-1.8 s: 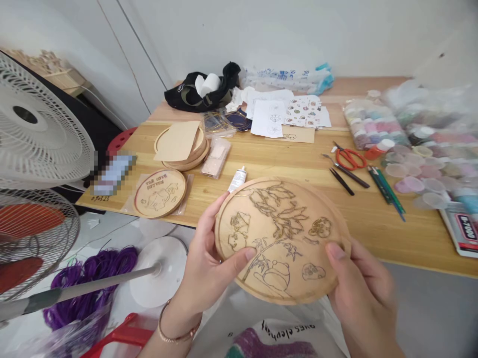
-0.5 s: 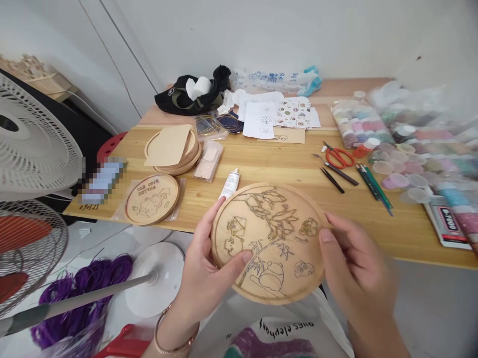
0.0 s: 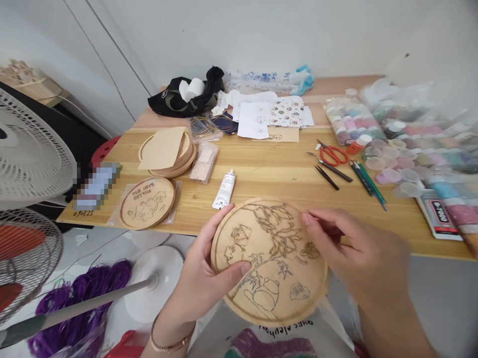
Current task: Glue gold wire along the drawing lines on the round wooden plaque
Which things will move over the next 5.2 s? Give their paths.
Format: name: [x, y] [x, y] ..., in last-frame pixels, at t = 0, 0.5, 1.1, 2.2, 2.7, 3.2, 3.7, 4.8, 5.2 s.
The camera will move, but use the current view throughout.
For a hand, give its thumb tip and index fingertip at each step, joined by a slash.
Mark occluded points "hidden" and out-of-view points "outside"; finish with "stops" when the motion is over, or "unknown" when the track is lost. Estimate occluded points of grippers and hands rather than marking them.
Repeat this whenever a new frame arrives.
round wooden plaque with panda and bamboo drawing: [270, 261] [280, 253] [286, 247] [299, 214] [298, 218] [300, 216] [302, 218] [308, 217] [309, 212]
left hand: [249, 264]/[231, 207] [258, 251]/[237, 201] [263, 250]/[242, 200] [266, 208]/[252, 171] [265, 214]/[252, 172] [268, 220]/[255, 171] [265, 213]/[254, 178] [273, 208]/[262, 184] [274, 217]/[262, 184]

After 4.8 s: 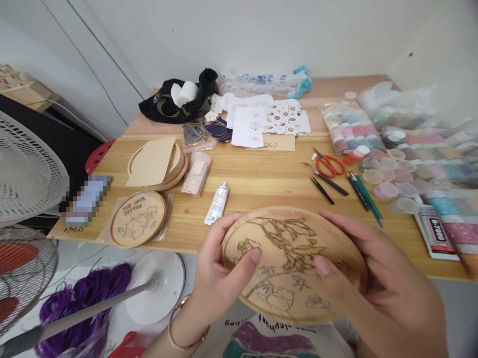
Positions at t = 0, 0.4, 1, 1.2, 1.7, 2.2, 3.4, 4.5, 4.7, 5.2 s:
round wooden plaque with panda and bamboo drawing: [293, 263] [293, 260] [297, 269] [298, 270] [284, 267] [280, 264] [284, 263] stops
left hand: [258, 247]/[248, 218] [258, 257]/[245, 224] [264, 279]/[247, 243] [263, 279]/[252, 248] [233, 216]/[237, 218] [225, 215]/[228, 212] [256, 238]/[249, 216] [257, 240]/[248, 217] stops
right hand: [316, 255]/[320, 218] [314, 253]/[321, 220] [310, 257]/[324, 233] [310, 260]/[324, 243] [315, 237]/[297, 209] [303, 241]/[290, 220] [307, 218]/[293, 211] [305, 225]/[291, 212] [311, 225]/[292, 212] [311, 229]/[296, 214]

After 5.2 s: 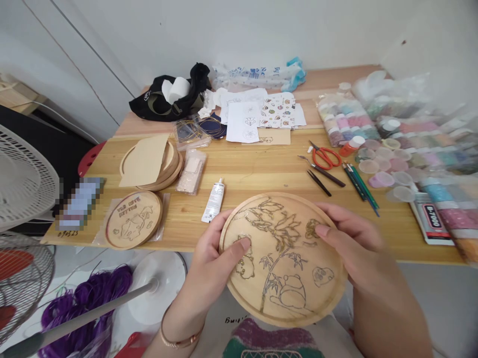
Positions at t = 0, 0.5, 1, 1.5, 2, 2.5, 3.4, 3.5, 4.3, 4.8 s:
round wooden plaque with panda and bamboo drawing: [283, 259] [284, 259] [284, 260] [284, 259] [286, 259] [288, 260] [289, 259] [291, 259] [291, 261] [288, 238]
left hand: [254, 235]/[244, 212] [255, 237]/[245, 212] [254, 238]/[244, 212] [255, 240]/[247, 214] [259, 250]/[246, 213] [260, 244]/[250, 213] [260, 243]/[255, 211] [255, 240]/[253, 211] [256, 244]/[253, 210] [254, 230]/[253, 209]
right hand: [308, 221]/[292, 207] [307, 224]/[295, 208] [305, 224]/[293, 209] [305, 221]/[293, 208] [306, 220]/[293, 208] [308, 221]/[297, 208] [310, 220]/[296, 208] [309, 220]/[296, 209] [311, 221]/[298, 207] [304, 211]/[296, 205]

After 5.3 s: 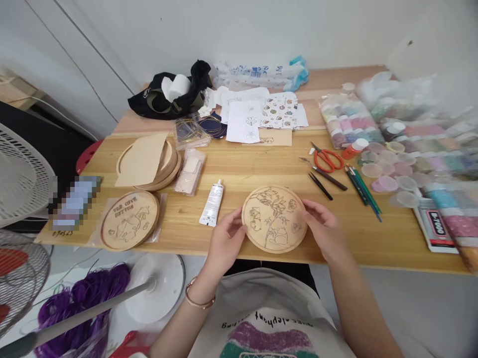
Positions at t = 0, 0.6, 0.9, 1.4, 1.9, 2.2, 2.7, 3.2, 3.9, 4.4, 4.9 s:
left hand: [248, 226]/[245, 209] [244, 229]/[250, 215] [247, 230]/[251, 217] [250, 230]/[253, 216] [250, 229]/[253, 215] [247, 227]/[246, 210] [239, 228]/[244, 218] stops
right hand: [299, 207]/[298, 201] [298, 211]/[297, 201] [298, 210]/[296, 201] [298, 209]/[296, 201] [299, 210]/[296, 201] [300, 210]/[296, 203] [302, 212]/[298, 203] [255, 226]/[251, 214] [255, 226]/[251, 216] [259, 223]/[256, 213] [305, 219]/[301, 212]

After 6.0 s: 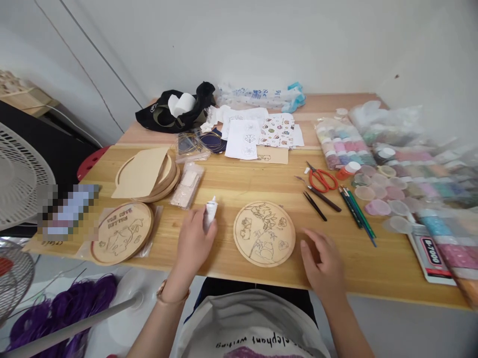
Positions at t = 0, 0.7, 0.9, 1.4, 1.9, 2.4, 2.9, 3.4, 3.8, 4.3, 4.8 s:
white glue tube: [208, 215] [342, 296] [351, 273] [321, 267] [329, 268] [327, 267] [315, 249] [299, 258] stops
left hand: [213, 221]/[211, 209] [277, 233]/[282, 235] [257, 192]/[259, 197] [258, 202]/[256, 205] [252, 199]/[251, 204] [252, 198]/[248, 205] [258, 199]/[256, 203] stops
right hand: [301, 244]/[298, 231] [307, 266]/[313, 237] [340, 254]/[317, 238] [298, 246]/[296, 238] [303, 248]/[304, 241] [302, 246]/[304, 244] [285, 229]/[291, 230] [270, 243]/[274, 241] stops

